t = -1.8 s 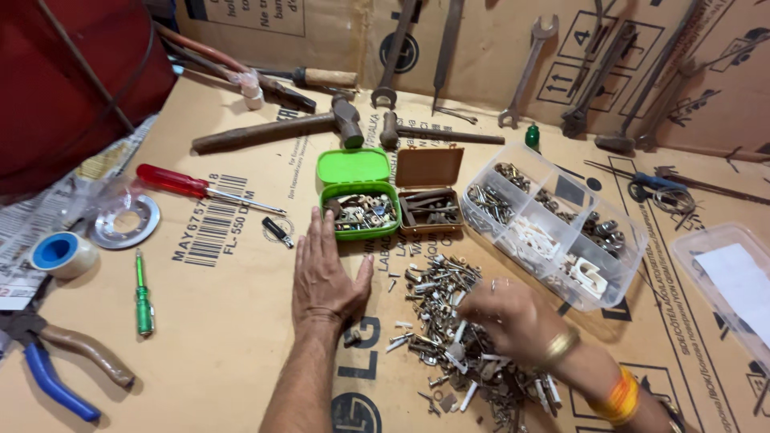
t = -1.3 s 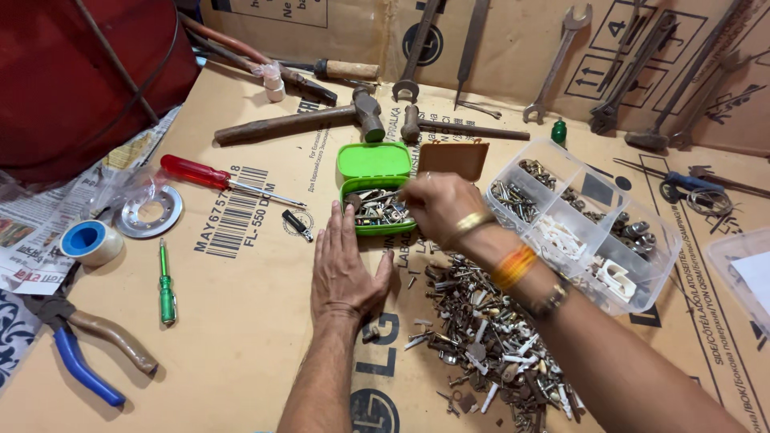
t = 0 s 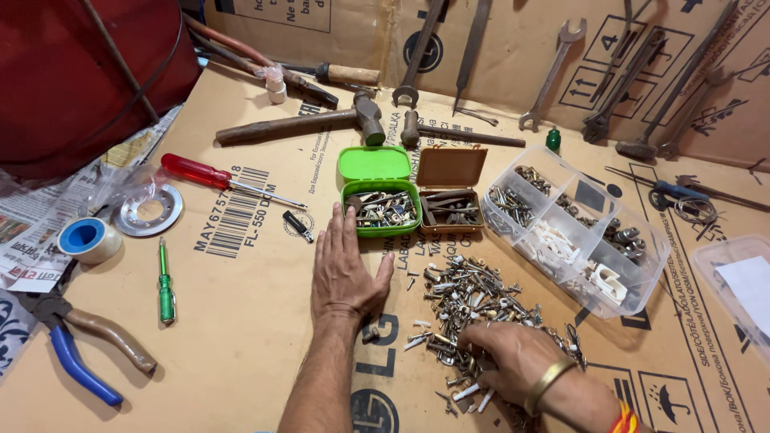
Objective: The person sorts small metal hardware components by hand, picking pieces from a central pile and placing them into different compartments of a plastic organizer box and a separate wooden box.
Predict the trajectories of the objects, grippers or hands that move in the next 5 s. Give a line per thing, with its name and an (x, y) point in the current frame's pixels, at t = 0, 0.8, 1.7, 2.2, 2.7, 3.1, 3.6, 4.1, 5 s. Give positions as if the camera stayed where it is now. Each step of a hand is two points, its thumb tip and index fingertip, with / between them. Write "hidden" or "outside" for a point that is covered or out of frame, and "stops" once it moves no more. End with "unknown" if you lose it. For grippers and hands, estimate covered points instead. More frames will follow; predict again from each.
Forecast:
small metal fastener: hidden hidden hidden hidden hidden hidden (464, 273) (417, 214) hidden
right hand: (485, 370)/(464, 341) (396, 202)/(397, 193) (471, 296)/(461, 286) (571, 260)/(569, 248) (484, 323)/(476, 315) (456, 334)/(458, 319) (467, 279)/(466, 271) (420, 215)/(423, 208) (424, 342)/(418, 333)

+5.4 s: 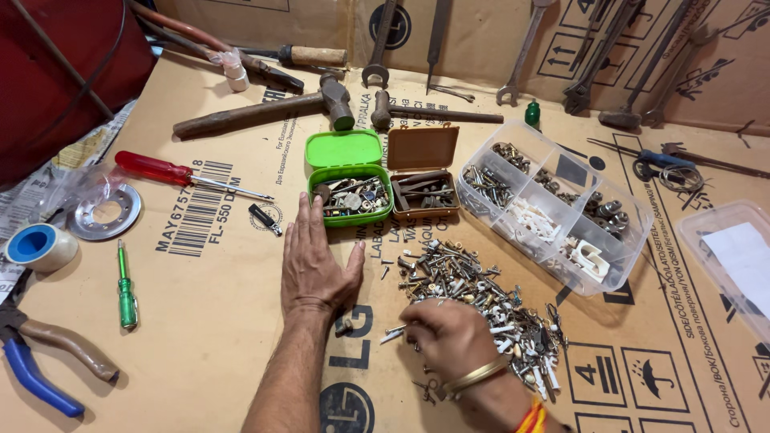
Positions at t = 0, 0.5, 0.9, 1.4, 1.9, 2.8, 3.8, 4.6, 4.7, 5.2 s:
small white plastic clip: hidden hidden hidden hidden hidden hidden hidden (590, 247) (591, 242) (561, 224)
right hand: (408, 323)/(404, 318) (563, 236)/(568, 228) (552, 238)/(554, 227) (468, 321)/(457, 313) (539, 236)/(537, 228) (498, 287)/(490, 279) (502, 331)/(496, 321) (594, 255)/(598, 244) (595, 248)/(600, 239) (561, 229)/(567, 219)

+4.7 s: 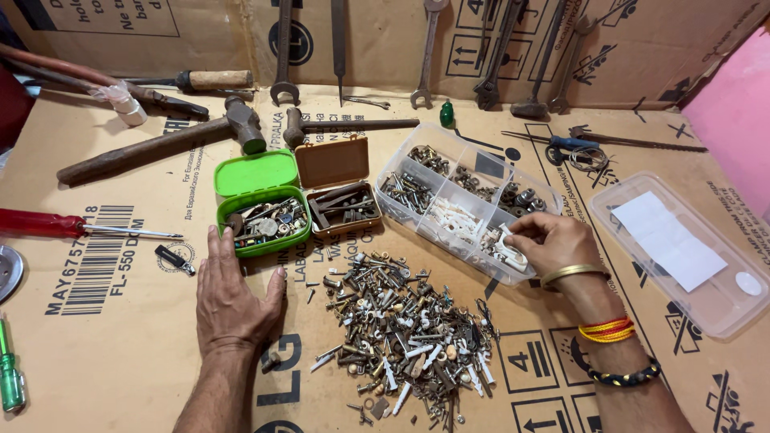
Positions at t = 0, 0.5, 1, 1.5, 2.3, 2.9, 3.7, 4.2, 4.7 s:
small white plastic clip: (505, 235) (473, 224) hidden hidden hidden hidden hidden hidden hidden
right hand: (509, 240)/(513, 230) (473, 228)/(478, 217) (440, 316)/(434, 311) (415, 217)/(411, 210) (399, 315)/(395, 309) (436, 285)/(429, 276) (432, 298)/(421, 296) (437, 293)/(432, 287) (447, 275)/(446, 270)

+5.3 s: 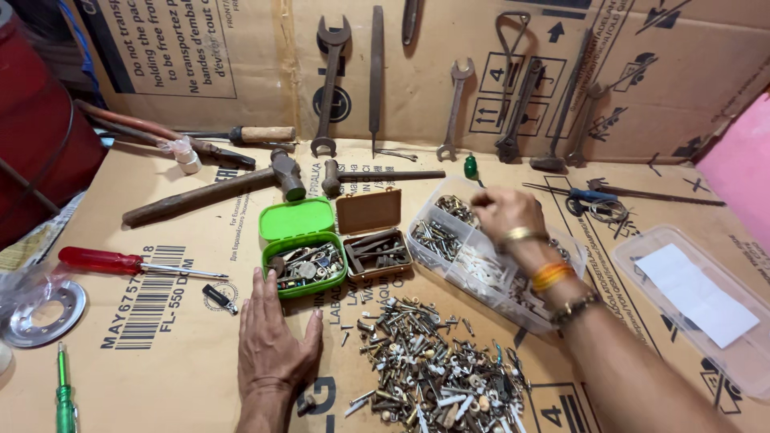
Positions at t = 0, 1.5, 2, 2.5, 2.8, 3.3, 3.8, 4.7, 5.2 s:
small metal screw: hidden (428, 292) (430, 216) hidden hidden hidden hidden hidden hidden
small metal screw: hidden hidden hidden (394, 299) (412, 302) (431, 220) hidden hidden hidden
right hand: (476, 209)/(472, 204) (441, 300)/(431, 294) (430, 220)/(432, 215) (408, 304)/(401, 300) (425, 304)/(419, 300) (431, 217)/(433, 213) (411, 299)/(402, 287) (445, 208)/(444, 202) (431, 262)/(422, 256)

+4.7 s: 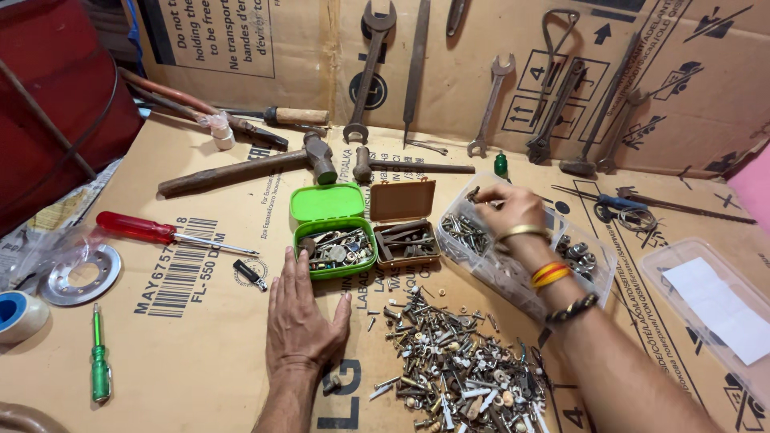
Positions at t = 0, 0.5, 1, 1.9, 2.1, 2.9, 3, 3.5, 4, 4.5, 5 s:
small metal fastener: hidden hidden (434, 289) (369, 238) hidden hidden hidden hidden hidden hidden hidden
small white cable clip: hidden hidden hidden hidden hidden (454, 304) (464, 314) (533, 292) (578, 279) hidden hidden
right hand: (477, 206)/(477, 201) (462, 259)/(453, 252) (443, 289)/(438, 286) (375, 242)/(371, 231) (411, 234)/(404, 224) (459, 308)/(457, 298) (469, 319)/(464, 306) (533, 301)/(529, 285) (586, 282)/(585, 272) (486, 320)/(474, 310) (484, 324)/(476, 310)

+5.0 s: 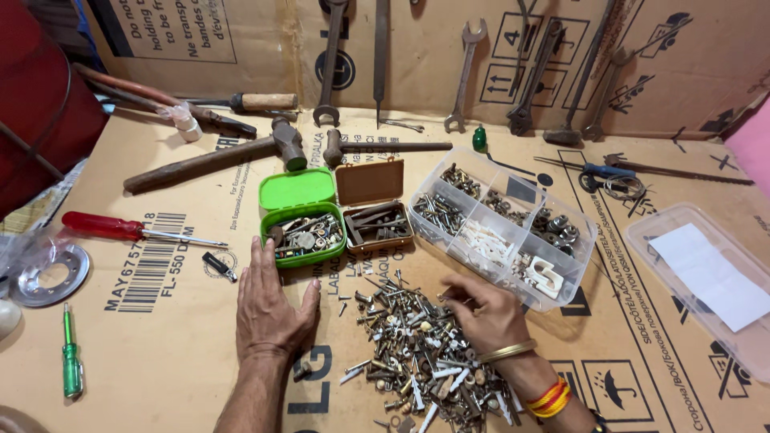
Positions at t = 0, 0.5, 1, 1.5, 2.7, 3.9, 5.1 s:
thin metal nail: (443, 292) (449, 224) hidden hidden hidden hidden hidden
right hand: (454, 302)/(446, 288) (467, 226)/(449, 220) (480, 287)/(469, 277) (471, 301)/(461, 282) (459, 300)/(455, 294) (453, 295)/(450, 289) (440, 289)/(437, 284)

